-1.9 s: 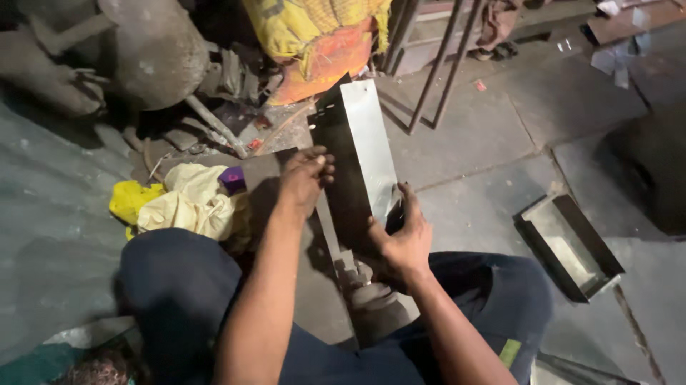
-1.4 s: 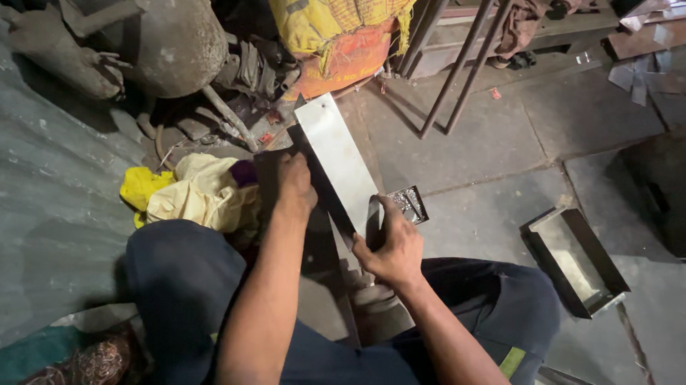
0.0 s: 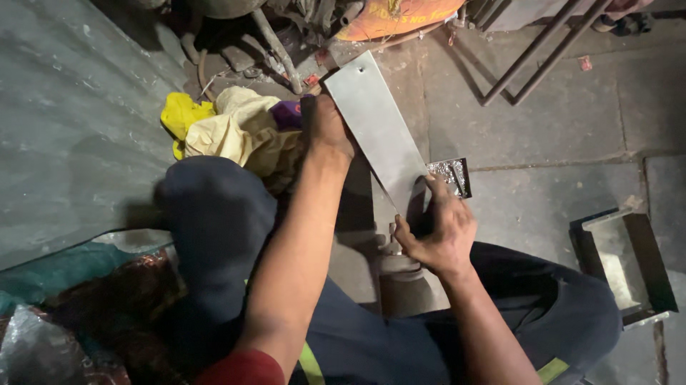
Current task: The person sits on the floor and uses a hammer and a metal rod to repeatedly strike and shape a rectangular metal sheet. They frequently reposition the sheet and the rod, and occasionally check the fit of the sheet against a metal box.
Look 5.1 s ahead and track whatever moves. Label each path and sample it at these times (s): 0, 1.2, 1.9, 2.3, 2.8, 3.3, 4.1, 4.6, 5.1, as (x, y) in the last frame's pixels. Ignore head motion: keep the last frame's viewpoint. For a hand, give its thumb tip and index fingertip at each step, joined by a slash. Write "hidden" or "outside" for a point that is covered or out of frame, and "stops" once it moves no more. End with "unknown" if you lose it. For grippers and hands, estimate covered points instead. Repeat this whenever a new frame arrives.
rectangular folded sheet-metal tray: (377, 139) (378, 138) (407, 180) (405, 191) (387, 175) (376, 165) (373, 177) (380, 181) (366, 173)
wooden-handled ball-peen hammer: hidden hidden hidden hidden hidden hidden (266, 194) (364, 171) (382, 189)
left hand: (344, 76)/(353, 69) (329, 74)/(352, 58) (423, 114)/(428, 117) (384, 114)/(390, 119) (297, 223)/(291, 218) (296, 231)/(294, 231) (250, 159)/(263, 171) (374, 157)/(357, 138) (347, 163)/(338, 150)
right hand: (399, 217)/(432, 173) (401, 211)/(433, 167) (398, 178)/(443, 107) (396, 178)/(433, 117) (365, 148)/(404, 96) (356, 144)/(378, 87) (360, 157)/(376, 121) (372, 133)/(367, 137) (375, 141)/(360, 155)

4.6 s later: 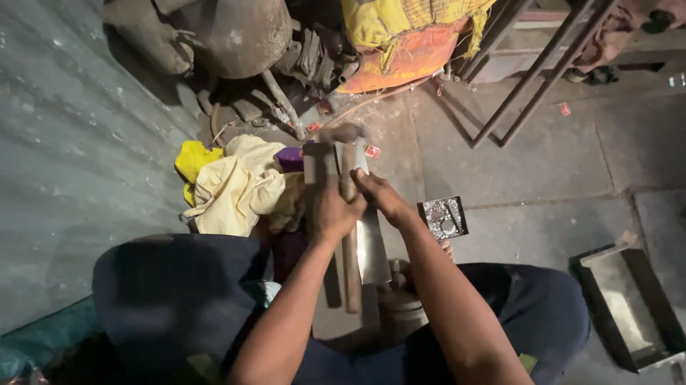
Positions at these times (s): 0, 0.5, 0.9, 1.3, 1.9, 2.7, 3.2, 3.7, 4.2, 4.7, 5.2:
rectangular folded sheet-metal tray: (368, 219) (355, 212) (353, 211) (357, 211) (351, 210) (351, 209) (348, 212) (343, 220) (374, 189) (438, 154) (423, 158)
wooden-handled ball-peen hammer: (348, 209) (355, 207) (348, 214) (351, 204) (325, 129) (322, 133) (368, 166) (451, 238) stops
thin metal punch rod: (337, 205) (337, 203) (310, 190) (346, 199) (356, 196) (356, 195) (351, 200) (335, 177) (316, 133) (392, 126) (402, 164)
left hand: (359, 197)/(344, 180) (337, 203)/(329, 191) (320, 202)/(314, 190) (347, 193)/(345, 182) (345, 203)/(341, 181) (346, 210)/(343, 188) (340, 207)/(337, 186) (335, 182)/(330, 176) (326, 135)/(329, 150) (367, 72)/(424, 113) (429, 177)/(429, 163)
right hand: (358, 176)/(356, 180) (362, 183)/(349, 195) (364, 184)/(351, 194) (369, 184)/(362, 186) (376, 172)/(379, 171) (375, 170)/(379, 172) (404, 189)/(402, 193) (355, 204)/(367, 191) (369, 193)/(397, 179) (434, 204)/(469, 171) (402, 213)/(451, 176)

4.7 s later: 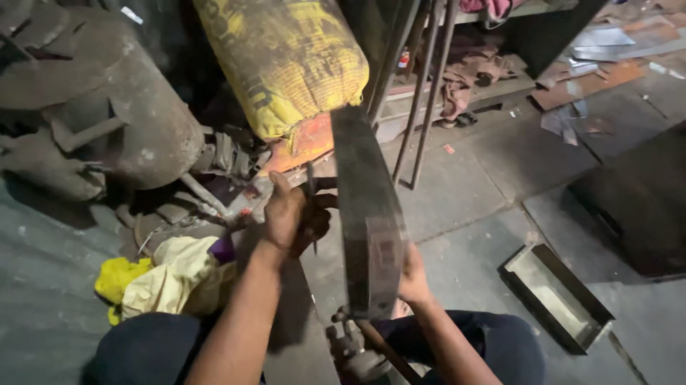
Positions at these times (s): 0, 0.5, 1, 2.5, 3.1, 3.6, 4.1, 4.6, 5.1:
rectangular folded sheet-metal tray: (367, 214) (355, 222) (329, 268) (312, 290) (308, 292) (308, 288) (314, 283) (314, 285) (308, 288)
wooden-handled ball-peen hammer: (384, 348) (384, 348) (384, 348) (369, 342) (380, 345) (374, 311) (356, 239) (338, 230) (331, 244)
thin metal punch rod: (312, 209) (337, 234) (258, 249) (250, 217) (243, 220) (258, 205) (267, 201) (279, 207) (276, 220)
left hand: (271, 173)/(335, 190) (363, 241)/(361, 226) (246, 232)/(252, 233) (265, 216)/(255, 217) (259, 219)/(246, 216) (270, 216)/(257, 206) (274, 216)/(267, 204) (282, 215)/(277, 214) (278, 227)/(280, 216)
right hand: (379, 261)/(399, 220) (352, 281)/(385, 230) (334, 307)/(353, 255) (348, 317)/(363, 296) (368, 347)/(374, 337) (369, 322)/(370, 313) (357, 247)/(358, 232) (339, 243)/(348, 215) (329, 254)/(334, 238)

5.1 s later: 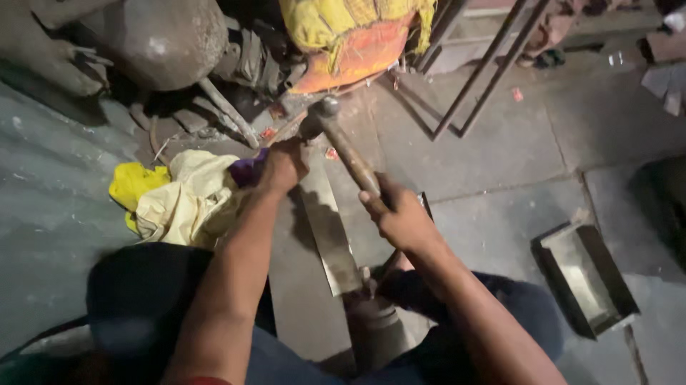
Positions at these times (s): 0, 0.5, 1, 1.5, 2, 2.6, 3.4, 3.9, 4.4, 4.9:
rectangular folded sheet-metal tray: (325, 221) (323, 231) (325, 223) (325, 223) (325, 223) (325, 235) (342, 232) (381, 259) (425, 278) (416, 270)
wooden-handled ball-peen hammer: (371, 187) (381, 238) (373, 267) stops
thin metal punch rod: (303, 144) (288, 133) (289, 157) (283, 156) (282, 149) (249, 153) (314, 186) (373, 219) (460, 267) (465, 266)
left hand: (304, 153)/(307, 141) (297, 145)/(291, 144) (295, 152)/(289, 150) (291, 156)/(293, 155) (297, 154)/(296, 150) (267, 158)/(266, 157) (334, 195)/(329, 199) (396, 239)/(378, 234) (452, 297)/(432, 266) (459, 301)/(438, 263)
right hand: (365, 198)/(371, 180) (376, 237)/(380, 235) (406, 225)/(407, 222) (400, 218)/(406, 220) (371, 211)/(369, 205) (342, 212)/(341, 215) (361, 211)/(360, 213) (433, 205)/(426, 204) (487, 284)/(478, 278) (488, 308)/(448, 276)

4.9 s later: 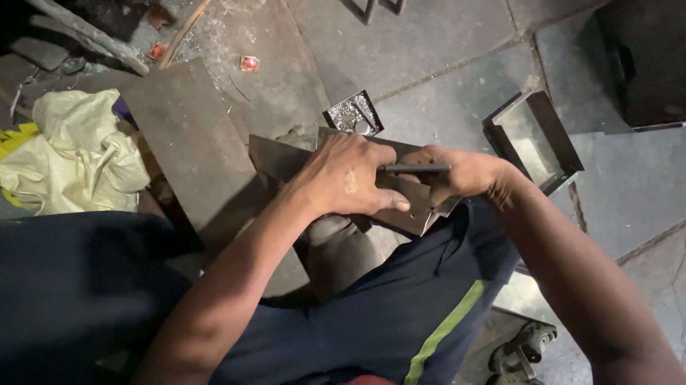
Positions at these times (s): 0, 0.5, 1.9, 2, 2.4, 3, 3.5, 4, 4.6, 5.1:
rectangular folded sheet-metal tray: (354, 182) (348, 179) (344, 176) (344, 176) (346, 176) (344, 177) (345, 176) (337, 182) (303, 148) (302, 138)
thin metal punch rod: (407, 169) (402, 169) (398, 169) (400, 170) (397, 171) (400, 173) (401, 171) (392, 152) (289, 76) (280, 60)
left hand: (403, 206)/(379, 171) (404, 207)/(377, 176) (406, 211)/(381, 178) (405, 212)/(382, 178) (403, 213)/(380, 180) (405, 215)/(382, 181) (407, 214)/(383, 179) (410, 207)/(383, 157) (334, 88)/(330, 103) (330, 80)/(331, 93)
right hand: (435, 207)/(394, 183) (435, 211)/(413, 190) (439, 214)/(399, 178) (438, 217)/(398, 178) (434, 219)/(397, 184) (438, 218)/(400, 188) (441, 217)/(399, 182) (454, 191)/(407, 141) (347, 92)/(344, 48) (345, 86)/(352, 29)

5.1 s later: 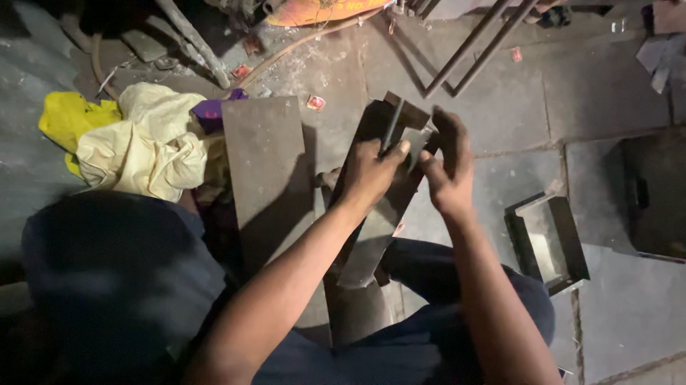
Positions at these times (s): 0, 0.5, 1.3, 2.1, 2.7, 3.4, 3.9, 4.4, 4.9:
rectangular folded sheet-metal tray: (383, 195) (430, 183) (526, 200) (562, 211) (501, 180) (400, 175) (390, 189) (403, 182) (405, 184)
thin metal punch rod: (391, 128) (400, 89) (284, 183) (308, 155) (329, 133) hidden hidden hidden hidden
left hand: (410, 145)/(403, 155) (388, 105)/(397, 126) (277, 159)/(252, 168) (376, 181)/(375, 178) (404, 145)/(405, 144) (384, 91)/(403, 88) (382, 124)/(402, 123) (391, 122)/(416, 116) (392, 130)/(410, 118)
right hand: (424, 154)/(444, 110) (462, 191)/(495, 157) (620, 215)/(583, 197) (608, 212)/(613, 204) (519, 181)/(557, 169) (397, 228)/(460, 152) (379, 233)/(449, 144) (389, 233)/(468, 138) (389, 236)/(462, 138)

